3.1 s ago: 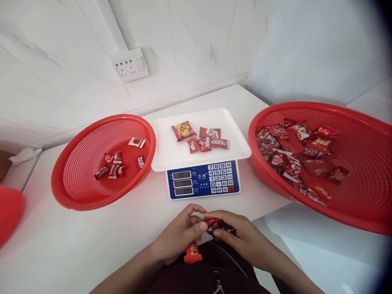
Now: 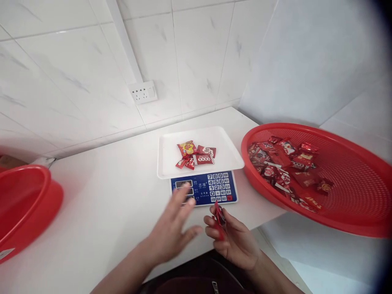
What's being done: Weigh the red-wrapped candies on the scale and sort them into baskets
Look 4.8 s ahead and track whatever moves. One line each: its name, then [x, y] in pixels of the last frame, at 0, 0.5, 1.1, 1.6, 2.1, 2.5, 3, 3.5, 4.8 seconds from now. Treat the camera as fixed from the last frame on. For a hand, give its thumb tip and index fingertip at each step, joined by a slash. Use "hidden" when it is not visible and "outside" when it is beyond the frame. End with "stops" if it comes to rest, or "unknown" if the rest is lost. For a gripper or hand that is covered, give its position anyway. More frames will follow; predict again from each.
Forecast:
red plastic basket: [21, 216] [69, 196] [100, 182] stops
yellow and red candy packet: [187, 149] [187, 149] [187, 149] [187, 149] [184, 144] [162, 153] [140, 162] [122, 169] [122, 169]
red COCO candy: [204, 159] [204, 159] [204, 159] [204, 159] [206, 159] [209, 151] [143, 148] hidden [132, 182]
dark red candy with white emblem: [206, 151] [206, 151] [206, 151] [206, 151] [209, 152] [208, 146] [148, 145] [144, 174] [144, 174]
pair of small red candies: [186, 163] [186, 163] [189, 160] [145, 150] [139, 168] stops
red and black candy: [219, 217] [235, 214] [233, 206] [234, 203] [236, 209] [235, 208] [221, 172] [183, 151] [183, 151]
small orange-red candy: [221, 232] [243, 229] [242, 223] [241, 220] [244, 226] [244, 227] [227, 192] [203, 150] [202, 146]
left hand: [191, 219]/[194, 196] [126, 178]/[126, 176] [197, 168]/[195, 160] [144, 152]/[148, 153] [212, 165]/[207, 146] [213, 154]/[207, 149] [152, 149]/[145, 150] [151, 175]/[151, 167] [192, 202]/[197, 193]
right hand: [224, 209]/[212, 213] [239, 208]/[231, 218] [238, 202]/[234, 216] [238, 199]/[231, 210] [240, 205]/[234, 216] [239, 205]/[235, 217] [218, 172]/[214, 173] [200, 152]/[195, 139] [263, 186]/[257, 159]

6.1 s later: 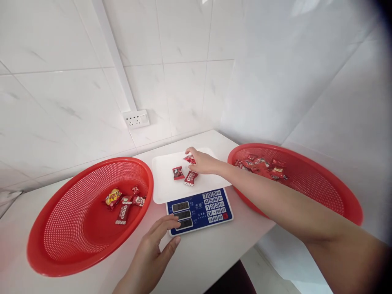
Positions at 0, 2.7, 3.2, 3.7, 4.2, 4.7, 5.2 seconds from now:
small red and white candy: [190, 158] [185, 165] stops
red candy with gold edges: hidden [274, 171] [213, 206] [195, 161] [199, 159] stops
red candy with white pattern: hidden [262, 162] [195, 210] [180, 217] [182, 217] [187, 221] [205, 171]
right hand: [190, 166]/[186, 154] [269, 159]/[271, 161] [200, 200]/[201, 200] [196, 160]/[190, 159] [202, 175]/[190, 173] [190, 211]/[184, 208] [205, 169]/[202, 167]

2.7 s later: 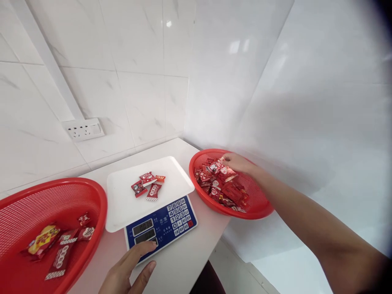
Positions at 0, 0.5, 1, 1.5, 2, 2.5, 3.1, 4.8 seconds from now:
red COCO candy: [154, 191] [154, 191] [154, 191] [154, 191] [154, 191] [154, 191] [155, 200] [156, 199]
red candy with gold edges: [227, 172] [174, 220] [159, 172] [165, 170] stops
red candy with white pattern: [217, 166] [159, 228] [141, 241] [144, 241] [150, 244] [170, 181] [161, 185] [162, 183]
right hand: [221, 163]/[223, 164] [159, 218]/[161, 217] [159, 172]/[152, 171] [166, 186]/[153, 186] [147, 234]/[143, 231] [167, 180]/[164, 178] [161, 199]/[155, 197] [228, 180]/[224, 177]

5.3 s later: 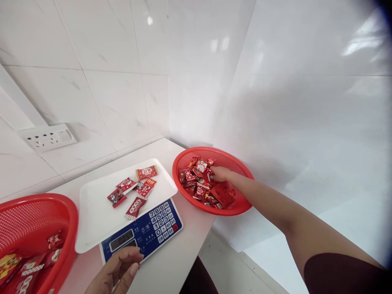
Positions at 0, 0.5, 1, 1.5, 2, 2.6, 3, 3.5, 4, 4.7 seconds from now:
red and black candy: [116, 197] [116, 197] [116, 197] [116, 197] [116, 197] [116, 197] [116, 197] [116, 197] [116, 197] [108, 201]
red COCO candy: [135, 207] [135, 207] [135, 207] [135, 207] [120, 214] [107, 217] stops
red candy with white pattern: [145, 189] [145, 189] [145, 189] [145, 189] [145, 189] [147, 192] [149, 193] [154, 191] [153, 192] [150, 193]
red polka-dot candy: hidden [209, 162] [133, 251] [78, 277] [69, 284] [73, 282] [63, 288] [62, 287] [63, 292] [71, 286]
red COCO candy: hidden hidden [133, 268] outside outside outside outside outside outside outside
right hand: [213, 180]/[210, 173] [208, 170]/[207, 168] [137, 289]/[123, 263] [136, 220]/[133, 200] [122, 220]/[127, 202] [143, 196]/[140, 192] [150, 193]/[145, 187] [154, 194]/[148, 188] [122, 198]/[122, 188] [113, 226]/[108, 211]

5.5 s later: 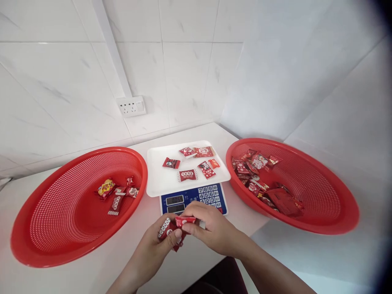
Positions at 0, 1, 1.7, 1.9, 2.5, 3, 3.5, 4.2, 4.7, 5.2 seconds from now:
red polka-dot candy: [186, 220] [215, 210] [218, 209] [218, 211] [216, 212] [215, 190] [198, 165] stops
red COCO candy: [170, 233] [167, 221] [164, 231] [165, 224] [162, 232] [162, 227] [164, 232] [187, 237] [227, 206] [262, 188]
left hand: [182, 227]/[184, 226] [166, 213]/[170, 212] [162, 213]/[168, 217] [164, 216]/[167, 225] [163, 216]/[166, 223] [161, 215]/[163, 213] [167, 219]/[168, 222] [199, 244]/[193, 219] [191, 235]/[193, 219] [198, 174]/[187, 158]
right hand: [183, 225]/[180, 226] [216, 201]/[214, 206] [218, 201]/[215, 206] [219, 203]/[215, 207] [219, 202]/[214, 205] [225, 193]/[218, 189] [205, 173]/[199, 162] [195, 227]/[200, 237] [228, 209]/[223, 203] [260, 189]/[257, 183]

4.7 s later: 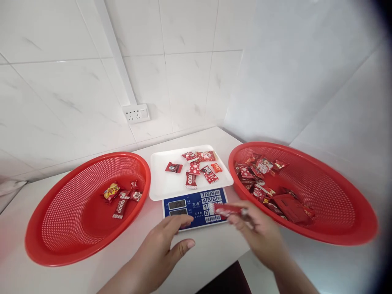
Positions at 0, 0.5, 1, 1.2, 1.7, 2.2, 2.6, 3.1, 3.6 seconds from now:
red and black candy: [174, 167] [166, 169] [160, 170] [163, 170] [163, 170] [163, 170] [167, 172] [172, 174] [130, 174]
red COCO candy: [191, 180] [191, 183] [175, 183] hidden hidden hidden [174, 176] [170, 178] [133, 188]
small red and white candy: [189, 156] [189, 156] [189, 156] [187, 156] [180, 157] stops
red candy with gold edges: [206, 156] [206, 156] [206, 156] [206, 156] [206, 156] [199, 157] stops
red candy with white pattern: [209, 174] [209, 174] [209, 174] [209, 174] [209, 174] [200, 176] stops
red COCO candy: [228, 211] [265, 193] [262, 195] [264, 196] [265, 197] [264, 195] [263, 194] [261, 195] [259, 195]
left hand: [191, 239]/[193, 223] [200, 179]/[189, 163] [195, 168]/[186, 154] [206, 166]/[199, 153] [208, 168]/[200, 155] [209, 169]/[202, 157] [184, 182]/[172, 157] [175, 180]/[175, 173] [140, 175]/[139, 158]
right hand: [229, 214]/[224, 208] [263, 194]/[261, 188] [261, 195]/[257, 188] [263, 196]/[258, 189] [265, 196]/[257, 189] [266, 197]/[259, 190] [265, 198]/[259, 191] [263, 198]/[258, 192] [261, 197]/[257, 191]

